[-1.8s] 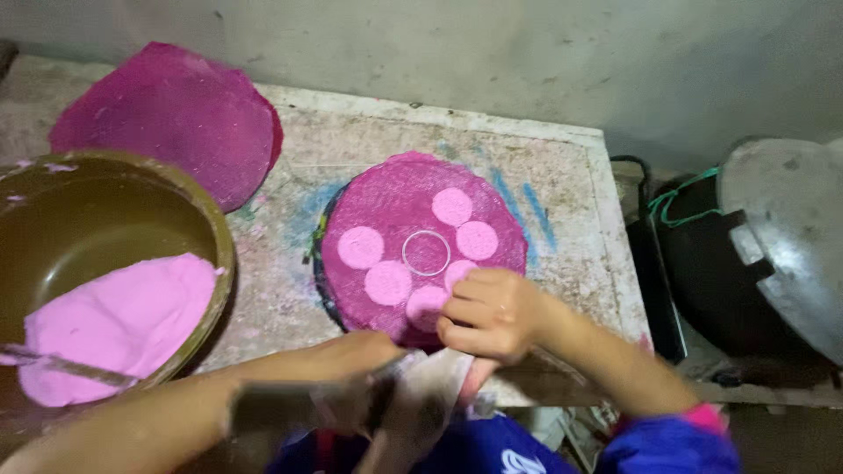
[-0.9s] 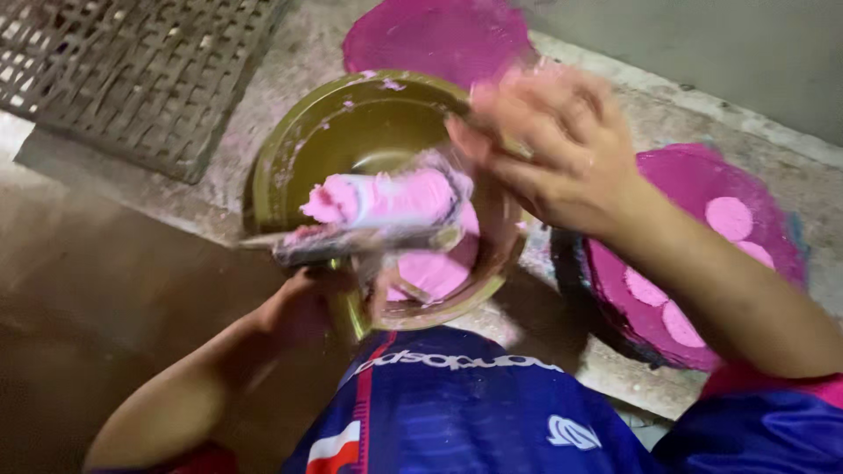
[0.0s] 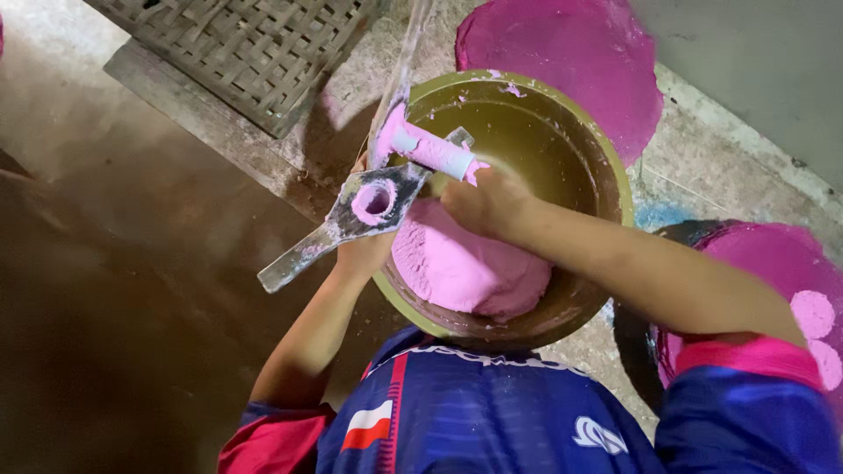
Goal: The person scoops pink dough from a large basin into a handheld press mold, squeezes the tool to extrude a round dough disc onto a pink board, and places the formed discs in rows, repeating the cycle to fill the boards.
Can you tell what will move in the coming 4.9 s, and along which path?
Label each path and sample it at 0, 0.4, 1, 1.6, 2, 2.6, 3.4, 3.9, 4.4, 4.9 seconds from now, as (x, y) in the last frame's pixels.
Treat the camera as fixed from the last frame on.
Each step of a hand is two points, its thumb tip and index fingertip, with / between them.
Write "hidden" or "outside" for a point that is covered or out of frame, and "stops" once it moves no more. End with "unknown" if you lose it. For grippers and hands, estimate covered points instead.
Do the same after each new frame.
wooden dough press with brass barrel: (375, 195) (382, 185) (464, 218) (442, 168) (449, 150) (459, 208) (430, 186) (403, 149) (421, 140) (417, 152)
flat dough scraper stick: hidden hidden (530, 219) (494, 217) (498, 191) (502, 221) (524, 220) (504, 166) (488, 151) (545, 159)
left hand: (408, 195)/(382, 154) (407, 194)/(387, 154) (485, 242)/(481, 179) (453, 176)/(439, 126) (465, 173)/(441, 114) (474, 223)/(477, 167) (446, 209)/(446, 169) (430, 161)/(427, 134) (438, 151)/(422, 97) (415, 194)/(426, 170)
right hand: (454, 200)/(455, 198) (511, 302)/(502, 287) (592, 256)/(558, 213) (519, 250)/(510, 207) (529, 226)/(522, 196) (511, 248)/(510, 227) (577, 266)/(570, 239) (559, 233)/(551, 185) (521, 211)/(509, 186) (574, 193)/(562, 155)

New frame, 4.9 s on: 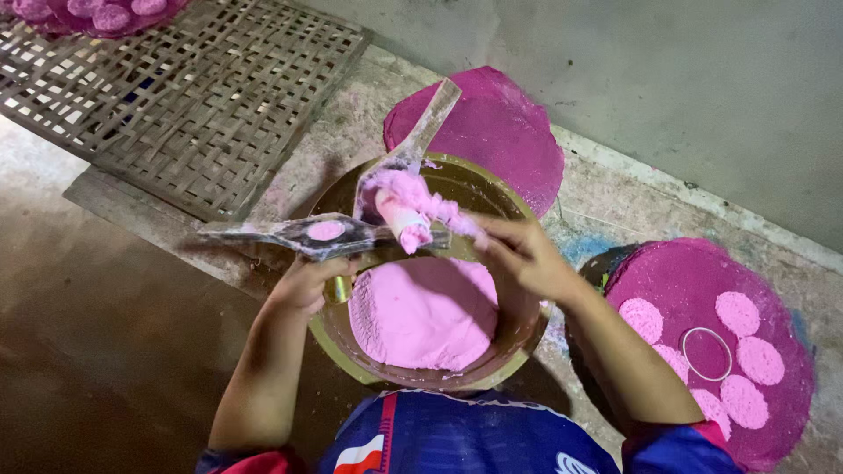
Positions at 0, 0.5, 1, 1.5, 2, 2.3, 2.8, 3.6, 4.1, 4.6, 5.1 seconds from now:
wooden dough press with brass barrel: (349, 226) (337, 238) (360, 274) (530, 402) (691, 382) (823, 423) (793, 353) (776, 327) (776, 332) (773, 325) outside
flat dough scraper stick: (450, 216) (426, 216) (436, 329) stops
left hand: (353, 262)/(360, 240) (326, 278)/(341, 242) (361, 333)/(376, 315) (521, 394)/(525, 370) (699, 415)/(675, 386) (774, 308)/outside (713, 258)/(725, 259) (721, 232)/(729, 240) (704, 245)/(719, 252) (721, 227)/(747, 239) (714, 377)/(746, 377)
right hand: (482, 240)/(466, 211) (463, 246)/(449, 219) (472, 281)/(473, 198) (602, 455)/(606, 452) outside/(712, 422) outside/(769, 448) outside/(814, 430) (820, 365)/(797, 393) (825, 363)/(819, 411) (811, 365)/(772, 379) outside

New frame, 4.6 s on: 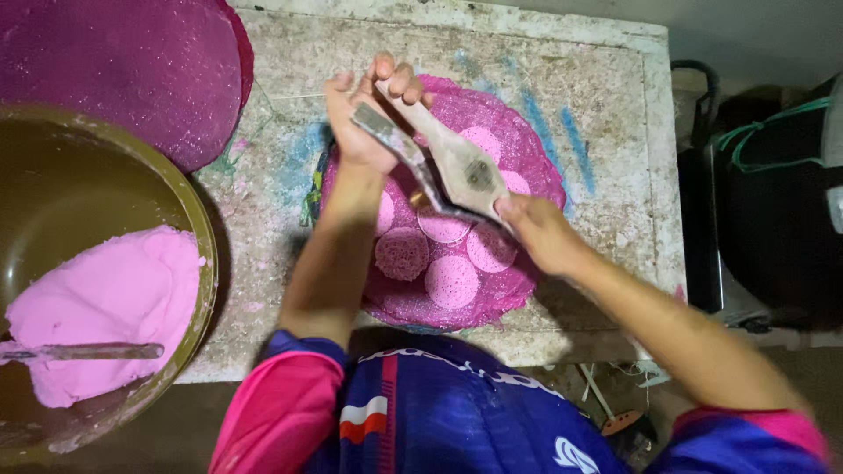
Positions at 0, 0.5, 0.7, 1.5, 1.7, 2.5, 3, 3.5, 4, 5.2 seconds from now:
wooden dough press with brass barrel: (454, 174) (609, 226) (633, 248) (626, 253) (626, 247) (606, 234) (556, 226) (455, 228) (392, 182) (404, 167)
white plastic ring: (444, 217) (448, 218) (447, 214) (444, 215) (445, 214) (391, 183) (395, 207) (404, 207) stops
left hand: (348, 75)/(379, 81) (443, 244)/(467, 233) (442, 249)/(457, 239) (436, 236)/(447, 175) (444, 248)/(452, 172) (332, 213)/(325, 183) (396, 239)/(367, 170) (321, 142)/(396, 124) (248, 116)/(287, 135) (275, 97)/(311, 115)
right hand: (501, 202)/(495, 222) (631, 312)/(586, 247) (639, 337)/(602, 280) (631, 343)/(590, 275) (633, 338)/(591, 273) (622, 319)/(574, 253) (584, 310)/(533, 250) (506, 251)/(489, 276) (429, 197)/(452, 218) (443, 175)/(461, 188)

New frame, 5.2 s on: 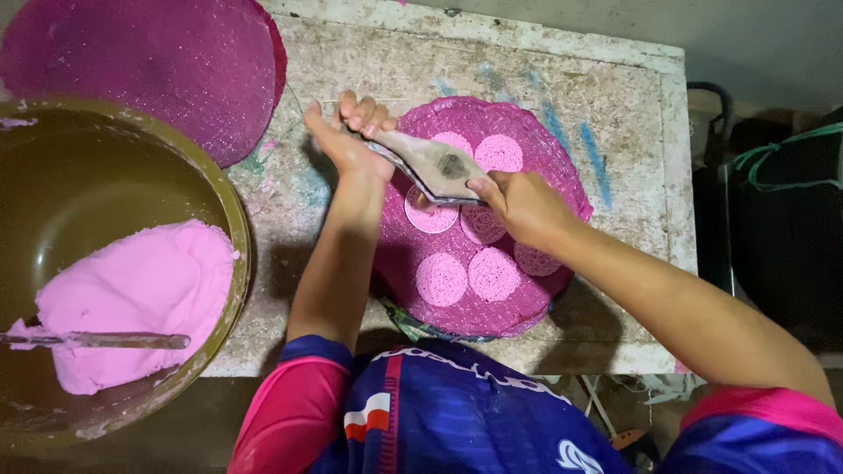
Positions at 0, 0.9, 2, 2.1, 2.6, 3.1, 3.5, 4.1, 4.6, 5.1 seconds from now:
wooden dough press with brass barrel: (435, 171) (537, 176) (399, 402) (365, 465) outside outside outside outside outside outside
white plastic ring: (432, 208) (434, 206) (392, 239) stops
flat dough scraper stick: (99, 340) (99, 340) (99, 340) (99, 340) (99, 340) (99, 340) (96, 288) (56, 338) outside outside
left hand: (314, 99)/(348, 118) (445, 233)/(421, 166) (435, 416)/(447, 392) outside/(418, 448) (130, 453)/(158, 433) outside outside outside outside (13, 324)/outside
right hand: (475, 180)/(489, 194) (584, 231)/(544, 220) (475, 436)/(489, 381) outside/(463, 415) outside outside (127, 290)/(130, 281) (107, 329)/(120, 317) (18, 311)/(68, 320) (13, 374)/outside

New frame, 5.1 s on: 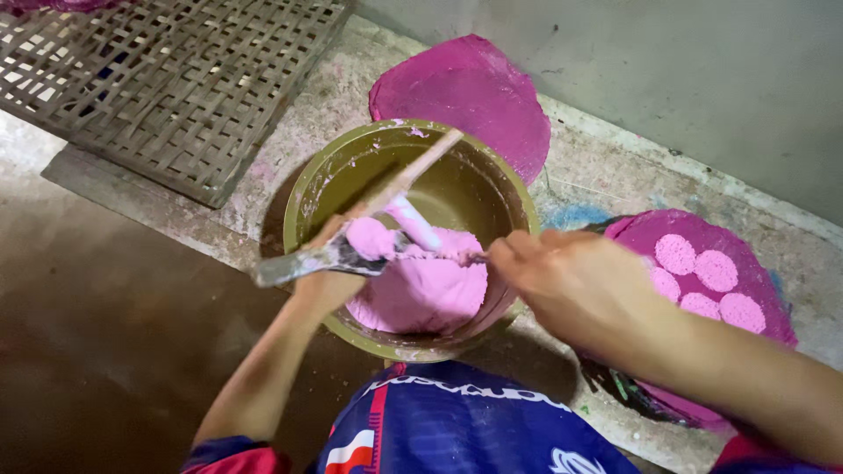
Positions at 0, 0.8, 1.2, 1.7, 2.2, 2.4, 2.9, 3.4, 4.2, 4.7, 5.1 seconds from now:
wooden dough press with brass barrel: (358, 240) (389, 244) (371, 236) (354, 234) (360, 233) (324, 207) (344, 193) (327, 173) (661, 386) (703, 339) (692, 298)
flat dough scraper stick: (448, 257) (440, 258) (437, 238) (410, 213) (414, 241) (374, 194) (396, 199) (390, 294) (383, 285) stops
left hand: (388, 257)/(368, 222) (418, 262)/(412, 232) (388, 227)/(378, 194) (372, 231)/(347, 173) (366, 238)/(367, 223) (349, 202)/(340, 194) (370, 204)/(337, 164) (353, 213)/(359, 218) (668, 403)/(672, 380) (698, 267)/(763, 220) (603, 212)/(624, 221)
right hand: (512, 283)/(504, 266) (447, 266)/(441, 249) (518, 269)/(500, 248) (511, 245)/(500, 221) (447, 264)/(447, 247) (439, 235)/(421, 196) (422, 234)/(419, 210) (406, 283)/(391, 231) (711, 420)/(720, 364) (808, 376)/(724, 387) (753, 316)/(721, 359)

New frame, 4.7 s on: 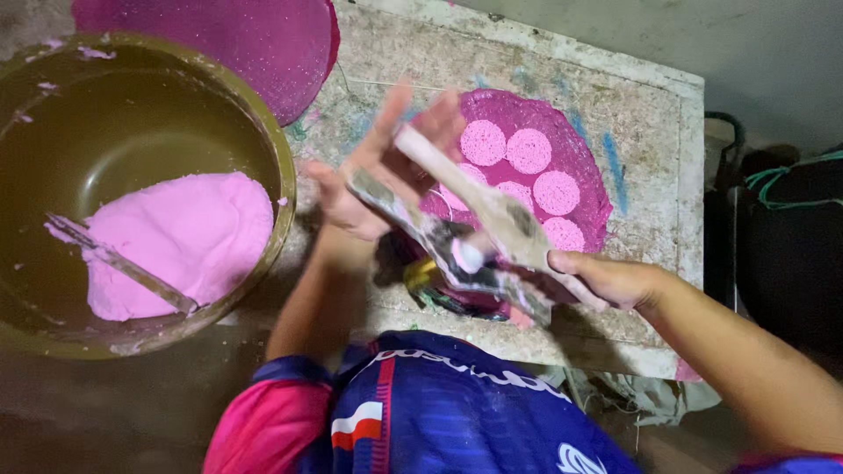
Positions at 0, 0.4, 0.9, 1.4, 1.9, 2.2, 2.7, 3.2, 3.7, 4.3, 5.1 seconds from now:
wooden dough press with brass barrel: (481, 237) (455, 193) (455, 188) (429, 186) (443, 180) (434, 172) (592, 160) (698, 222) (706, 241) (629, 276) (655, 283)
white plastic ring: (420, 215) (420, 215) (420, 215) (420, 215) (420, 215) (420, 215) (427, 213) (423, 141) (415, 122) (365, 181) (355, 186)
left hand: (313, 173)/(411, 87) (335, 114)/(360, 120) (356, 119)/(372, 127) (322, 102)/(347, 115) (344, 94)/(369, 105) (328, 78)/(370, 85) (423, 252)/(421, 177) (419, 176)/(404, 97) (419, 154)/(392, 81) (375, 184)/(350, 148) (419, 172)/(406, 157)
right hand: (562, 254)/(514, 279) (516, 200)/(511, 251) (501, 204)/(514, 244) (474, 208)/(481, 249) (488, 197)/(497, 241) (480, 194)/(477, 213) (634, 220)/(568, 195) (703, 278)/(641, 254) (694, 284)/(649, 274) (617, 306)/(653, 315) (596, 193)/(606, 194)

